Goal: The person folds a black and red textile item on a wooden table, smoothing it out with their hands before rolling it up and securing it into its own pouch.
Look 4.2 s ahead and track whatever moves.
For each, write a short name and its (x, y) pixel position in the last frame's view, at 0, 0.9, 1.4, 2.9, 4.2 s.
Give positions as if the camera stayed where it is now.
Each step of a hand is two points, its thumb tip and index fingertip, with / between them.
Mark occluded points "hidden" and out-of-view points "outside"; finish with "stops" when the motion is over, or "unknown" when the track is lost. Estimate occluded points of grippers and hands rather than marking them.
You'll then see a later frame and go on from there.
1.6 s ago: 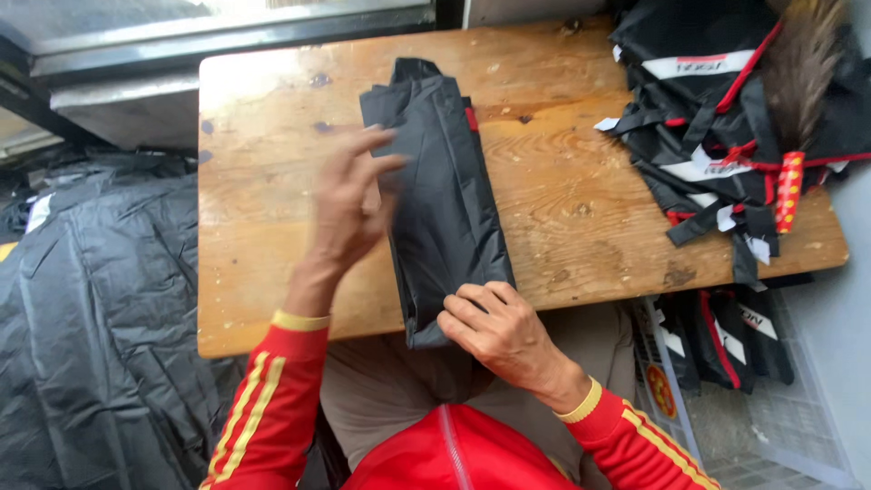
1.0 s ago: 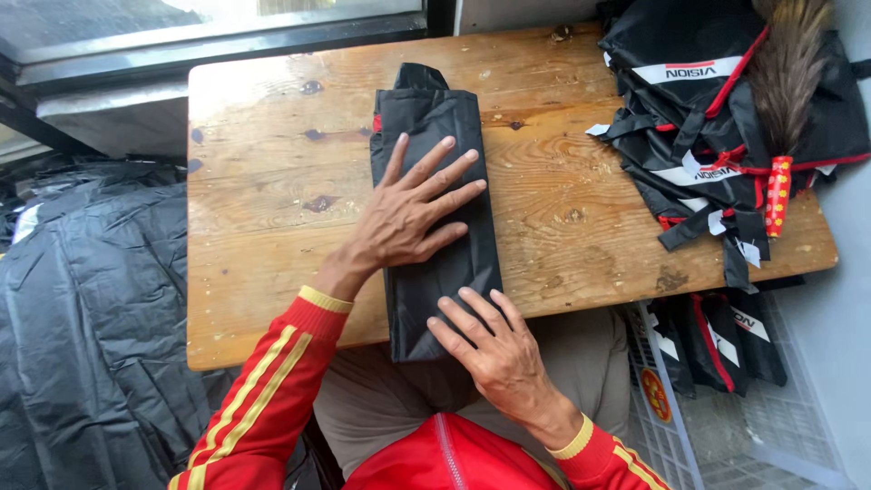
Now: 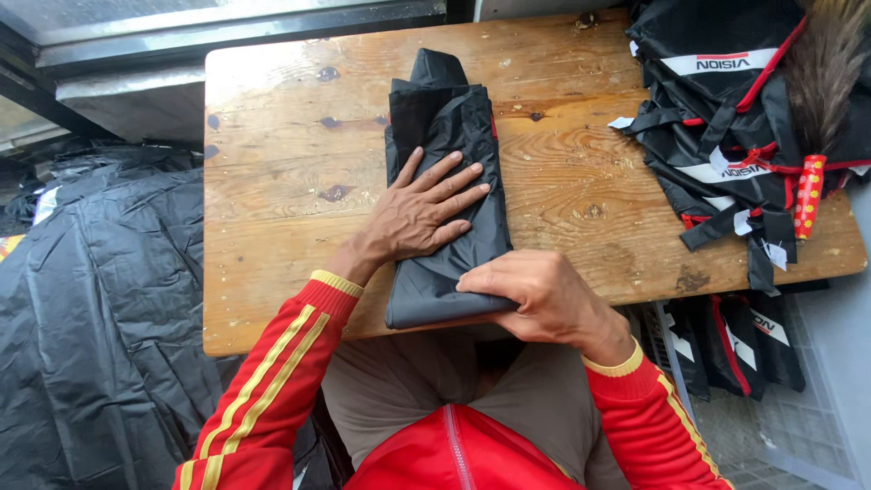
black folded textile: (446, 204) (455, 204) (452, 197) (454, 178) (441, 214)
left hand: (470, 227)/(490, 190) (468, 237)/(493, 197) (461, 220)/(470, 161) (446, 177)/(454, 153) (384, 186)/(395, 165)
right hand: (476, 310)/(458, 291) (471, 214)/(477, 200) (471, 196)/(484, 198) (493, 238)/(458, 208) (465, 220)/(476, 181)

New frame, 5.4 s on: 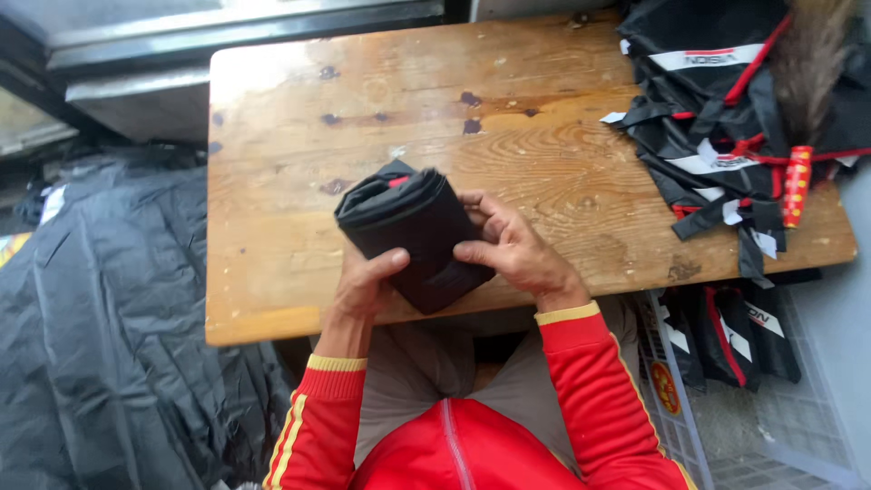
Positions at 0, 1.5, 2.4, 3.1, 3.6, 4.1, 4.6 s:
black folded textile: (412, 238) (465, 232) (513, 234) (626, 201) (624, 205) (588, 236) (489, 314)
black pouch with red zipper: (701, 46) (701, 46) (701, 46) (701, 46) (681, 23) (475, 164) (482, 195)
left hand: (416, 250)/(394, 202) (482, 215)/(462, 212) (481, 232)/(468, 202) (801, 81)/(776, 61) (690, 61)/(686, 61) (458, 209)/(452, 202) (435, 246)/(429, 243)
right hand: (452, 252)/(445, 197) (516, 191)/(497, 204) (560, 212)/(565, 209) (637, 215)/(634, 212) (649, 210)/(651, 195) (600, 236)/(630, 197) (496, 290)/(515, 244)

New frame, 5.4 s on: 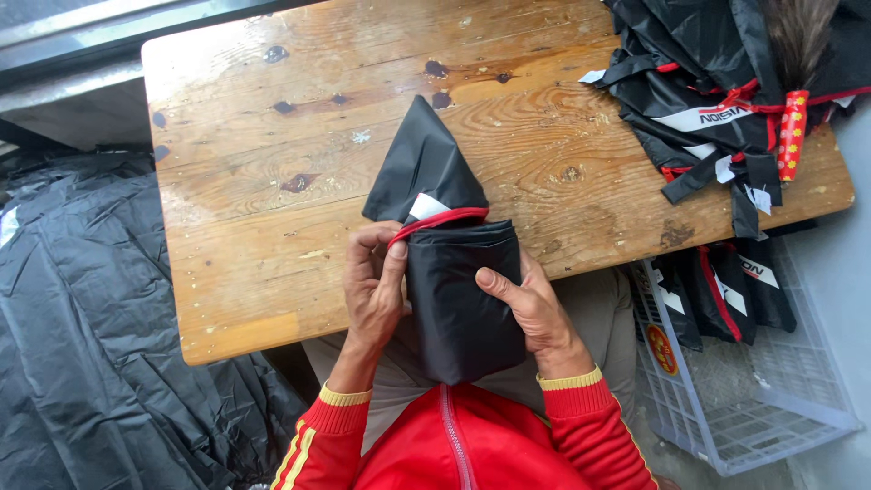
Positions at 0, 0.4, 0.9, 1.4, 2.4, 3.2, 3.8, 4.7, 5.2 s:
black folded textile: (463, 299) (489, 289) (457, 229) (435, 224) (461, 251) (456, 243) (453, 236) (424, 231) (423, 230)
black pouch with red zipper: (426, 170) (439, 164) (424, 150) (412, 156) (396, 123) (468, 196) (387, 157) (445, 172) (460, 171)
left hand: (396, 244)/(391, 238) (430, 262)/(421, 259) (422, 230)/(420, 221) (396, 229)/(408, 219) (407, 229)/(335, 173) (445, 261)/(415, 170) (402, 236)/(410, 204) (384, 248)/(361, 223) (402, 223)/(405, 206)
right hand: (477, 266)/(484, 224) (477, 265)/(508, 218) (459, 256)/(486, 189) (442, 245)/(442, 230) (444, 225)/(466, 200) (454, 256)/(473, 212) (454, 289)/(494, 175) (436, 263)/(421, 262) (433, 254)/(409, 240)

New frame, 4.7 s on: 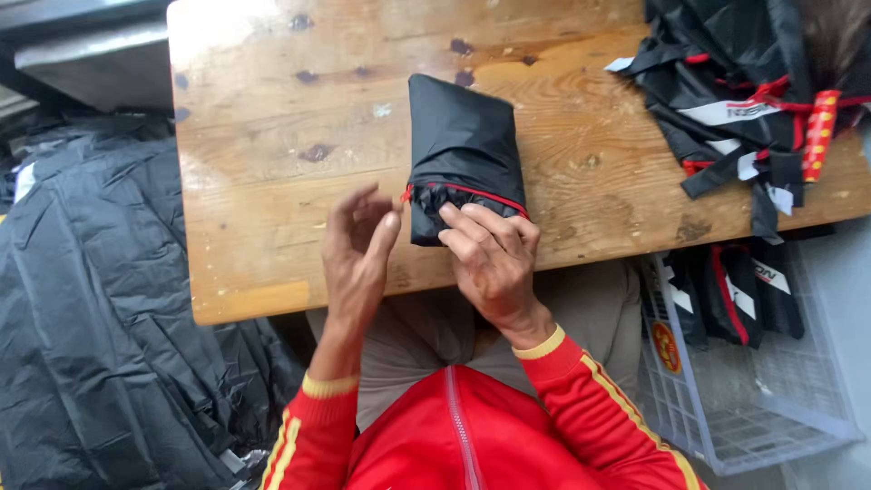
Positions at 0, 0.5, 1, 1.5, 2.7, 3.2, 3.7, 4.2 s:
black folded textile: (442, 207) (441, 207) (462, 168) (478, 176) (472, 186) (483, 183) hidden hidden
black pouch with red zipper: (465, 152) (478, 153) (500, 118) (496, 116) (488, 119) (482, 122) (474, 115) (474, 132)
left hand: (400, 223)/(379, 198) (418, 201)/(423, 184) (423, 217)/(428, 206) (444, 167)/(437, 153) (433, 180)/(435, 176) (479, 189)/(459, 111) (465, 174)/(461, 169) (457, 203)/(447, 135)
right hand: (452, 240)/(437, 237) (450, 231)/(427, 216) (461, 194)/(447, 175) (459, 179)/(491, 149) (491, 203)/(500, 174) (493, 211)/(511, 158) (496, 162)/(513, 139) (491, 212)/(505, 147)

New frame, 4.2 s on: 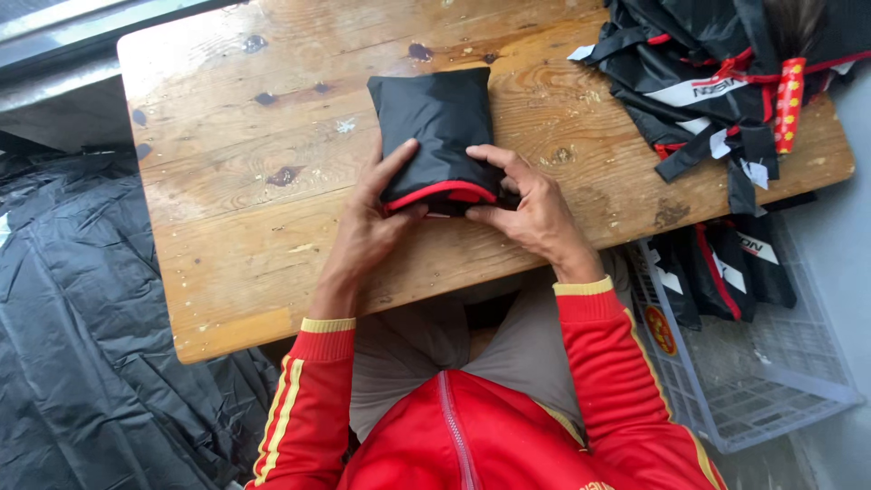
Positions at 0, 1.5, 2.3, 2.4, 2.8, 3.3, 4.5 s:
black pouch with red zipper: (435, 139) (419, 137) (411, 156) (415, 157) (417, 154) (418, 152) (435, 181)
left hand: (429, 212)/(409, 145) (426, 192)/(415, 164) (419, 208)/(403, 185) (421, 210)/(408, 187) (426, 231)/(416, 190) (426, 236)/(408, 192) (403, 256)/(393, 203)
right hand: (463, 218)/(469, 151) (461, 168)/(464, 164) (418, 256)/(431, 252) (410, 260)/(424, 259) (415, 249)/(431, 254) (439, 248)/(444, 254) (456, 211)/(485, 146)

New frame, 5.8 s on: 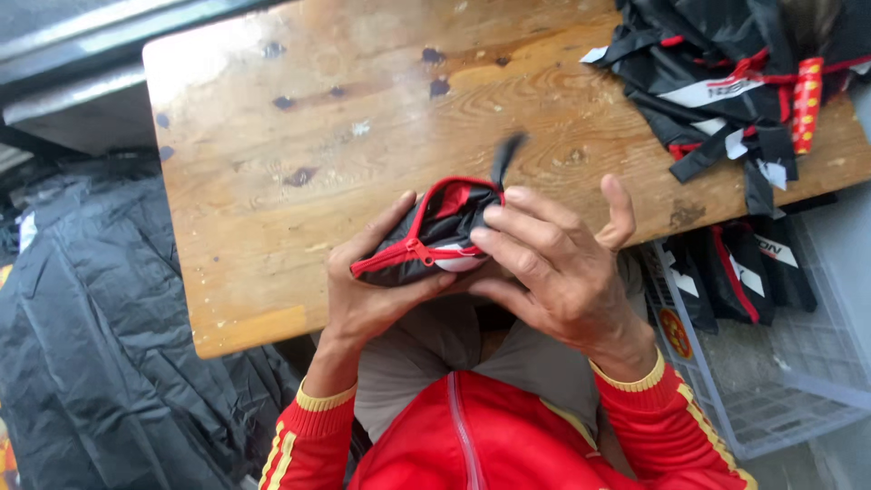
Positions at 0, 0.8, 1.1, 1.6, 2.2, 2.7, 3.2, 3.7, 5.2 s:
black pouch with red zipper: (429, 238) (435, 247) (441, 249) (449, 240) (446, 240) (446, 240) (442, 238) (415, 250) (435, 249)
left hand: (452, 280)/(411, 197) (466, 279)/(433, 224) (445, 283)/(429, 246) (456, 270)/(445, 240) (464, 263)/(445, 240) (464, 262)/(451, 251) (465, 258)/(445, 255) (434, 280)/(389, 257) (452, 297)/(417, 225)
right hand: (466, 279)/(478, 232) (463, 269)/(451, 247) (450, 305)/(473, 287) (450, 281)/(464, 257) (477, 252)/(477, 250) (495, 218)/(492, 218) (494, 201)/(490, 202) (453, 263)/(445, 208) (479, 219)/(486, 217)

